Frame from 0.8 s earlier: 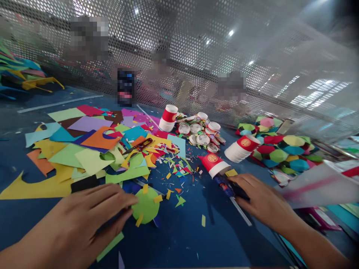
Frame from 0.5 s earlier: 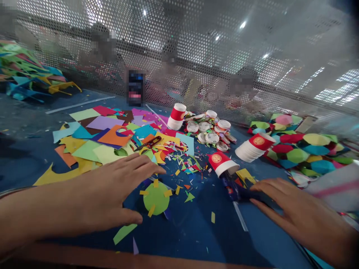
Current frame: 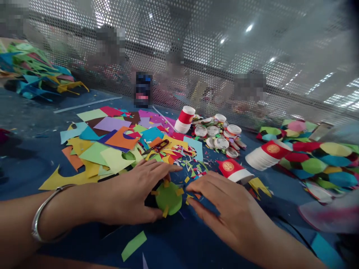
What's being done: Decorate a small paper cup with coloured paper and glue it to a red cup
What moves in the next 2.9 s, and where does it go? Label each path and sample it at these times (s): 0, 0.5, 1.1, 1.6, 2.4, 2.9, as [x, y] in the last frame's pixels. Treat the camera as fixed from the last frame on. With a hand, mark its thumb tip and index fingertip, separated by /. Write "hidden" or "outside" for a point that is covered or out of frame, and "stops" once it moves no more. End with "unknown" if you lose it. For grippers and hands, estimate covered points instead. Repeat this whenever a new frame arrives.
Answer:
small cup with green paper top and yellow strips: [169, 198] [170, 176] [169, 184] [169, 185] [169, 185] [169, 181]
left hand: [158, 209]/[181, 172] [162, 189]/[176, 157] [165, 195]/[173, 168] [166, 197]/[172, 171] [166, 198]/[172, 171] [163, 197]/[171, 168]
right hand: [194, 198]/[188, 193] [186, 191]/[181, 186] [180, 198]/[174, 197] [183, 199]/[174, 201] unknown

